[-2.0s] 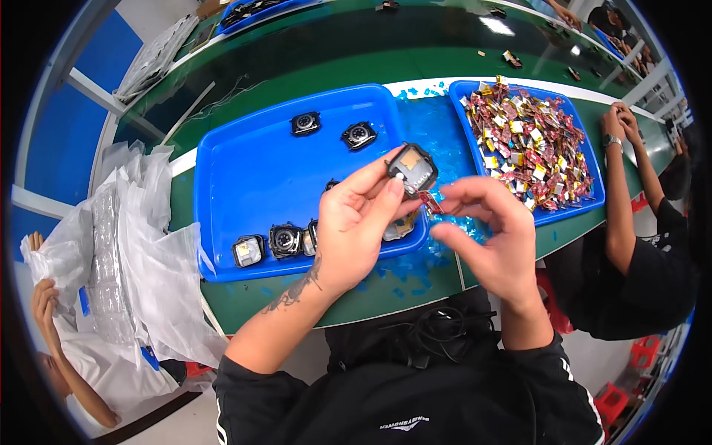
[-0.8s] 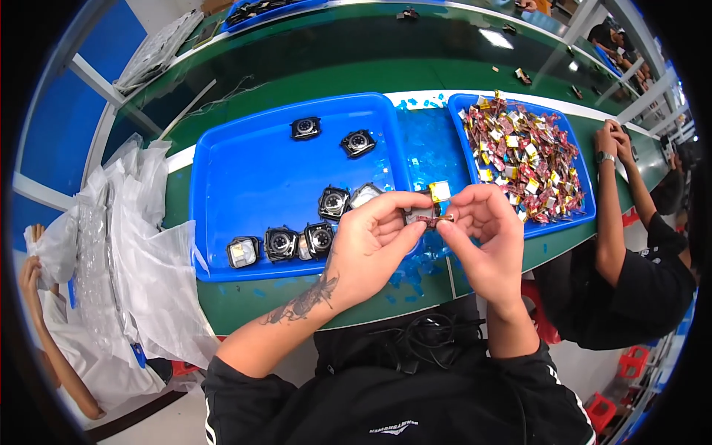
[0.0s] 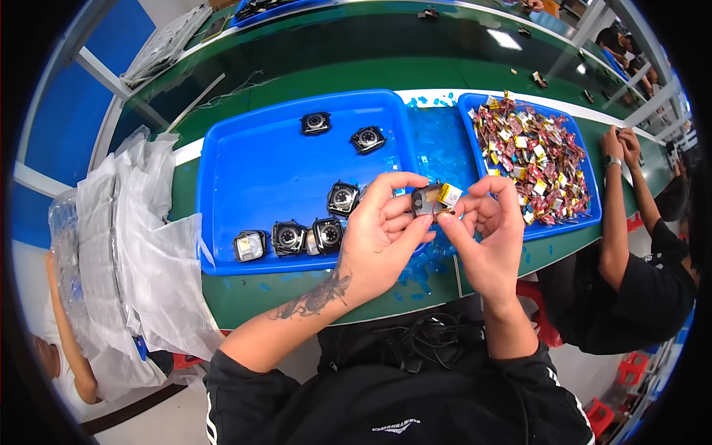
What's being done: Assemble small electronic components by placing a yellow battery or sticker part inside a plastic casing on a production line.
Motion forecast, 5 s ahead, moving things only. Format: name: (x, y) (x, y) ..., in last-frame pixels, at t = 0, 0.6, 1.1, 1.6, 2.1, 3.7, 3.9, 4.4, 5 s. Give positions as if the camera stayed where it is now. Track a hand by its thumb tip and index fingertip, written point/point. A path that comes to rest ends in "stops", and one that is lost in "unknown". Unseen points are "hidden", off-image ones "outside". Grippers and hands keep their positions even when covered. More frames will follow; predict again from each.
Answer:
black plastic watch casing: (428, 199) (363, 206) (397, 60) (460, 61) stops
red circuit board with yellow battery: (446, 199) (370, 204) (396, 53) (461, 56) stops
black plastic watch casing: (249, 246) (249, 246) (249, 246) (249, 247) (292, 190) (399, 197) (407, 207) (405, 200) (399, 205)
red circuit board with yellow battery: hidden hidden hidden hidden hidden (476, 219) (447, 229) (439, 226) (439, 227)
left hand: (428, 220)/(423, 180) (421, 207)/(411, 167) unknown
right hand: (441, 215)/(472, 190) (434, 202)/(450, 159) (409, 69)/(418, 70) (462, 76)/(459, 65) (522, 189)/(523, 179) (496, 210)/(495, 204) (450, 229)/(455, 225) (443, 222)/(452, 216) (462, 214)/(451, 186)

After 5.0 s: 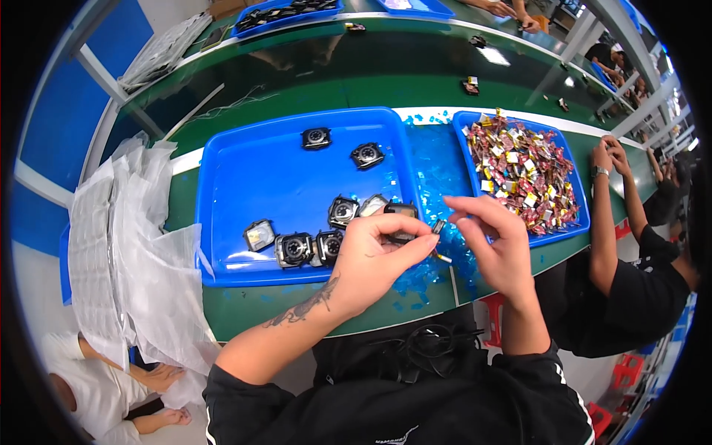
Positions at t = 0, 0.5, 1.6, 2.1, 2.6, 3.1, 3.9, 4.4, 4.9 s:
black plastic watch casing: (400, 218) (413, 210) (435, 221) (421, 203) (424, 220) (425, 227) (421, 222) (416, 95) (434, 92)
red circuit board with yellow battery: (438, 239) (445, 238) (424, 254) (421, 237) (441, 259) (435, 223) (430, 219) (414, 89) (432, 86)
left hand: (432, 240)/(432, 234) (416, 228)/(421, 183) (414, 240)/(432, 196) (402, 214)/(411, 175) (411, 250)/(427, 229) (427, 243)/(431, 207) (423, 241)/(418, 192) (436, 269)/(467, 252) (443, 276)/(473, 260)
right hand: (459, 227)/(450, 200) (463, 225)/(465, 216) (430, 230)/(461, 225) (435, 244)/(438, 231) (454, 242)/(454, 235) (440, 238)/(458, 217) (430, 233)/(446, 201) (415, 101)/(427, 85) (378, 91)/(383, 78)

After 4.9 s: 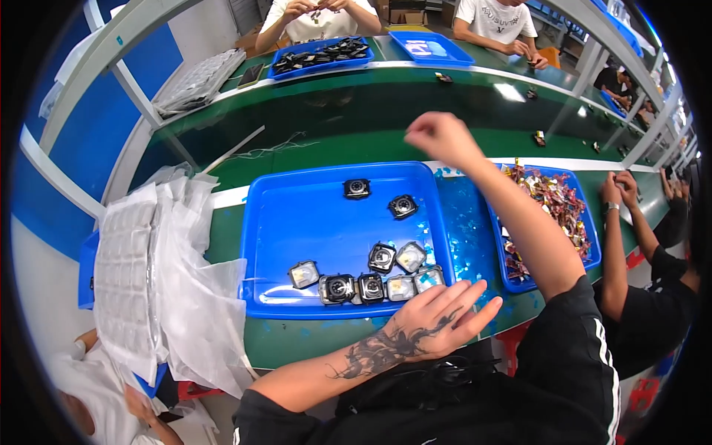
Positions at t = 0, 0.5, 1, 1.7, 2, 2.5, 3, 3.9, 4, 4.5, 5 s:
black plastic watch casing: (460, 148) (498, 153) stops
red circuit board with yellow battery: (458, 143) (497, 149) stops
black plastic watch casing: (356, 189) (371, 206) (414, 247) (421, 252) (415, 253) (427, 258) (419, 253) (446, 254) stops
red circuit board with yellow battery: hidden hidden hidden (448, 261) (440, 265) (457, 275) (450, 262) (444, 288) (445, 287) (447, 283) (449, 279)
left hand: (466, 312)/(492, 298) (362, 227)/(336, 203) (410, 245)/(406, 223) (442, 267)/(445, 264) (439, 272)/(437, 263) (454, 290)/(454, 277) (446, 277)/(445, 265) (439, 277)/(448, 233) stops
right hand: (408, 146)/(412, 133) (386, 198)/(386, 218) (500, 215)/(507, 213) (458, 270)/(456, 268) (469, 263)/(465, 251) (463, 274)/(467, 268) (485, 246)/(481, 237) (453, 269)/(454, 262) (453, 269)/(456, 261) (450, 269)/(456, 264) (447, 262)/(469, 256)

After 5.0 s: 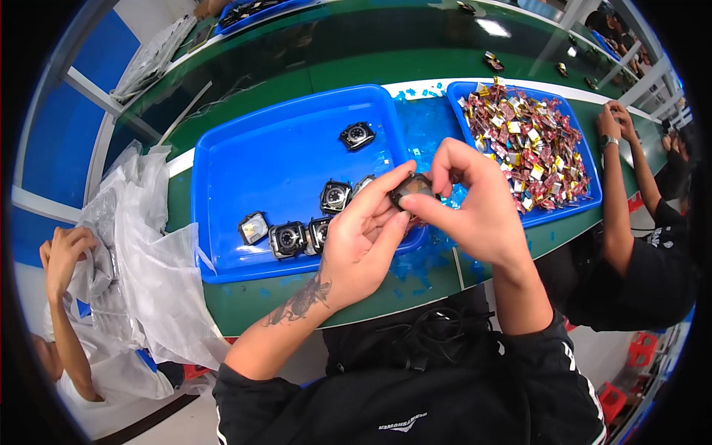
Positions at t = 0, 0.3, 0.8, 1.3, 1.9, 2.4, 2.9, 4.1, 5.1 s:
black plastic watch casing: (413, 191) (405, 178) (418, 209) (409, 203) (407, 199) (402, 199) (400, 199) (397, 72) (434, 53)
red circuit board with yellow battery: (416, 220) (414, 215) (438, 225) (424, 197) (422, 197) (415, 192) (411, 195) (393, 66) (432, 49)
black plastic watch casing: (356, 136) (356, 136) (356, 136) (356, 136) (356, 136) (356, 136) (356, 136) (356, 136) (365, 200)
left hand: (405, 214)/(406, 160) (397, 211)/(404, 169) (418, 234)/(421, 219) (415, 226)/(408, 182) (412, 223)/(394, 184) (410, 220)/(384, 191) (412, 219)/(387, 181) (414, 240)/(434, 226) (372, 188)/(383, 179)
right hand: (412, 199)/(440, 191) (432, 215)/(432, 203) (446, 229)/(448, 212) (436, 218)/(447, 187) (430, 208)/(450, 182) (423, 205)/(439, 170) (421, 207)/(430, 174) (399, 75)/(412, 69) (474, 132)/(476, 134)

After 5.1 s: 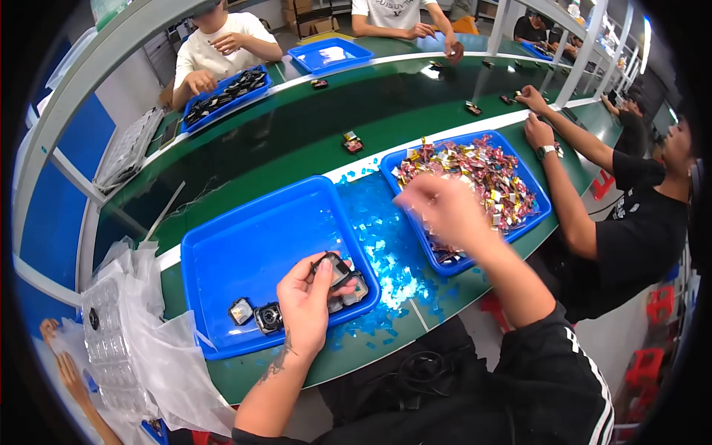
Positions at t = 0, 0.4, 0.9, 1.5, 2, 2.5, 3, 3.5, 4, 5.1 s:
black plastic watch casing: (333, 270) (338, 253) (354, 264) (350, 265) (354, 267) (352, 265) (347, 266) (370, 264) stops
red circuit board with yellow battery: hidden hidden (382, 273) (370, 272) (376, 272) (380, 271) (398, 270) (383, 304) (382, 284) (383, 292)
left hand: (332, 261)/(341, 252) (344, 262)/(337, 229) (384, 292)/(379, 272) (372, 282)/(372, 272) (376, 285)/(374, 274) (375, 279)/(377, 271) (347, 270)/(342, 243) (371, 292)/(359, 246) (349, 267)/(357, 241) (367, 286)/(368, 250)
right hand: (412, 195)/(415, 196) (483, 144)/(481, 142) (384, 273)/(386, 265) (373, 273)/(377, 263) (382, 268)/(380, 259) (406, 243)/(388, 217) (408, 259)/(410, 250) (379, 275)/(374, 273) (389, 275)/(385, 264) (381, 274)/(380, 266)

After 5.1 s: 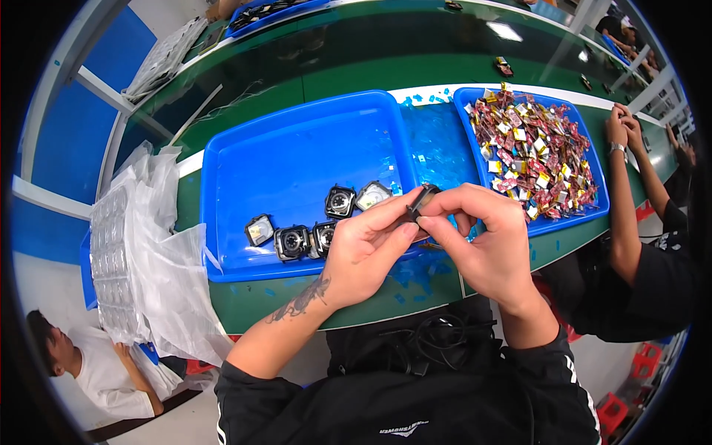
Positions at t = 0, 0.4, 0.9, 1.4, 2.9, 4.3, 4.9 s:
black plastic watch casing: (421, 201) (427, 209) (402, 180) (414, 187) (427, 213) (414, 208) (413, 144)
red circuit board with yellow battery: (428, 241) (423, 247) (404, 224) (436, 217) (417, 228) (399, 219) (400, 153)
left hand: (410, 229)/(419, 187) (407, 228)/(419, 196) (389, 197)/(398, 168) (405, 213)/(399, 155) (426, 242)/(431, 200) (412, 229)/(412, 182) (349, 201)/(318, 149)
right hand: (431, 219)/(433, 210) (427, 216)/(458, 209) (394, 235)/(410, 200) (443, 224)/(441, 200) (437, 221)/(447, 198) (422, 227)/(429, 194) (422, 155)/(424, 131)

